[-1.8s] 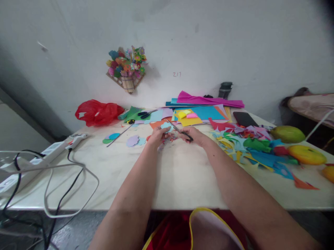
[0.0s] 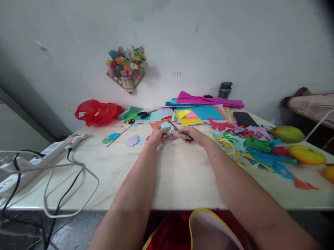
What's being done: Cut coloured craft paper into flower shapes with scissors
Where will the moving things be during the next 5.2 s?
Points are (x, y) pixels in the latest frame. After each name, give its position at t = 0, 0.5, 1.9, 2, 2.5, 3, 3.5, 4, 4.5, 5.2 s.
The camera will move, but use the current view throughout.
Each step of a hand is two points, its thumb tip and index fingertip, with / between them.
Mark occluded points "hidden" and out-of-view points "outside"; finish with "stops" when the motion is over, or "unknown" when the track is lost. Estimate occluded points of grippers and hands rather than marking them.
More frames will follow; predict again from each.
black-handled scissors: (183, 134) (183, 134) (183, 133) (183, 133) (184, 130) (184, 129) (180, 139) stops
light blue paper flower: (167, 126) (167, 126) (169, 126) (169, 125) (169, 124) (170, 124) (173, 127) (174, 126) (176, 127) (170, 124)
left hand: (172, 128)/(167, 131) (172, 128)/(167, 131) (171, 124)/(171, 127) (170, 123)/(170, 126) (167, 121)/(169, 125) (170, 122)/(170, 125) (169, 124)/(170, 127) (172, 124)/(173, 126) (174, 125)/(175, 128) (167, 122)/(166, 126)
right hand: (176, 137)/(181, 138) (177, 137)/(181, 137) (176, 136)/(179, 133) (176, 136)/(179, 133) (178, 133)/(180, 131) (181, 132)/(183, 129) (179, 144)/(180, 137) (179, 135)/(177, 134) (176, 131)/(179, 132) (176, 133)/(177, 137)

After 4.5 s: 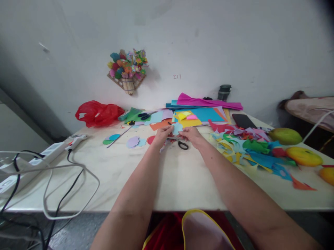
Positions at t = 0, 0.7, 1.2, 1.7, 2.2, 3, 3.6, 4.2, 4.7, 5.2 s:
light blue paper flower: (177, 128) (171, 126) (160, 131) (150, 137) (140, 141) stops
pale yellow paper circle: hidden hidden (163, 133) (163, 133) (163, 133) (163, 133) (160, 130) (175, 133) stops
left hand: (175, 127)/(175, 129) (168, 123)/(167, 127) (140, 131)/(139, 129) (147, 128)/(147, 127) (162, 134)/(157, 133) (157, 130)/(157, 131) (156, 126)/(157, 126) (173, 128)/(171, 130) (175, 132)/(173, 129) (175, 132)/(173, 129)
right hand: (177, 132)/(179, 134) (176, 134)/(177, 138) (178, 134)/(178, 137) (180, 136)/(179, 136) (182, 141)/(180, 135) (183, 141)/(180, 137) (182, 137)/(181, 136) (175, 131)/(178, 132) (179, 127)/(182, 134) (179, 127)/(184, 134)

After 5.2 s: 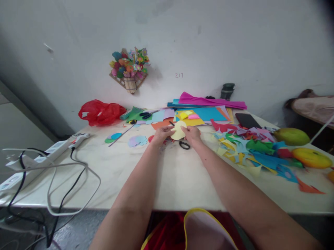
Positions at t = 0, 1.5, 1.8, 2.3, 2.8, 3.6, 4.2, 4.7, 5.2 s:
orange paper flower: (197, 132) (197, 132) (197, 132) (194, 131) (186, 125) (178, 131) stops
left hand: (176, 131)/(175, 128) (176, 128)/(172, 130) (177, 130)/(174, 130) (177, 130)/(174, 131) (177, 130)/(175, 131) (174, 125)/(174, 131) (179, 131)/(173, 133) (179, 130)/(173, 133) (172, 122)/(173, 131)
right hand: (181, 126)/(185, 133) (197, 127)/(196, 127) (198, 131)/(201, 128) (199, 132)/(198, 132) (189, 123)/(191, 125) (180, 128)/(185, 129) (183, 122)/(183, 127) (180, 126)/(182, 132) (179, 130)/(184, 133)

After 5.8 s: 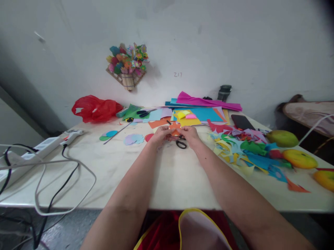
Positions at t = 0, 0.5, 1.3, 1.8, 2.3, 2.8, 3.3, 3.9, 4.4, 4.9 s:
pale yellow paper circle: (175, 129) (176, 129) (176, 131) (176, 131) (176, 131) (176, 131) (175, 130) (171, 127) (164, 124) (161, 123)
orange paper flower: (175, 129) (176, 129) (176, 131) (176, 131) (176, 131) (176, 131) (175, 130) (171, 127) (164, 124) (161, 123)
left hand: (176, 128)/(173, 131) (177, 130)/(173, 131) (178, 132)/(171, 133) (179, 133)/(172, 133) (179, 133)/(170, 133) (177, 129)/(171, 132) (177, 130)/(176, 130) (173, 127)/(170, 129) (168, 123)/(164, 127) (163, 122)/(162, 124)
right hand: (175, 128)/(180, 133) (178, 123)/(179, 130) (176, 127)/(180, 132) (176, 127)/(180, 132) (176, 127)/(181, 133) (176, 127)/(181, 132) (176, 125)/(178, 129) (179, 129)/(179, 132) (181, 142)/(179, 137) (183, 140)/(177, 136)

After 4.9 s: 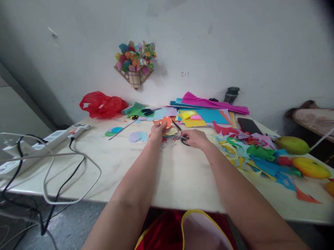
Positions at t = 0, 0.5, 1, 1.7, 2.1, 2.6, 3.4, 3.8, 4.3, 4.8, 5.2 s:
right hand: (187, 141)/(182, 136) (189, 141)/(183, 136) (185, 142)/(185, 140) (179, 135)/(181, 138) (176, 134)/(179, 138) stops

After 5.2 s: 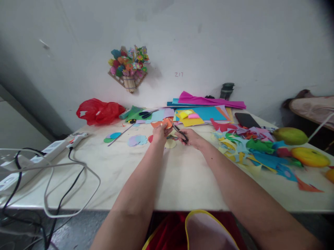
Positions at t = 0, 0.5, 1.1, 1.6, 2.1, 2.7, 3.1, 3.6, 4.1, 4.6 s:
black-handled scissors: (181, 134) (181, 134) (187, 136) (186, 138) stops
pale yellow paper circle: (167, 124) (167, 123) (164, 126) (167, 128) (167, 129) stops
orange paper flower: (168, 123) (168, 123) (165, 125) (167, 128) (168, 129) stops
left hand: (168, 123)/(166, 123) (169, 122)/(165, 124) (168, 124)/(164, 126) (169, 129)/(165, 131) (169, 130)/(162, 132) (170, 131)/(164, 133) (170, 131)/(162, 133) (170, 131)/(163, 133) (171, 131)/(166, 133) (171, 131)/(167, 133)
right hand: (174, 136)/(177, 136) (174, 135)/(177, 137) (182, 139)/(184, 141) (182, 144)/(184, 143) stops

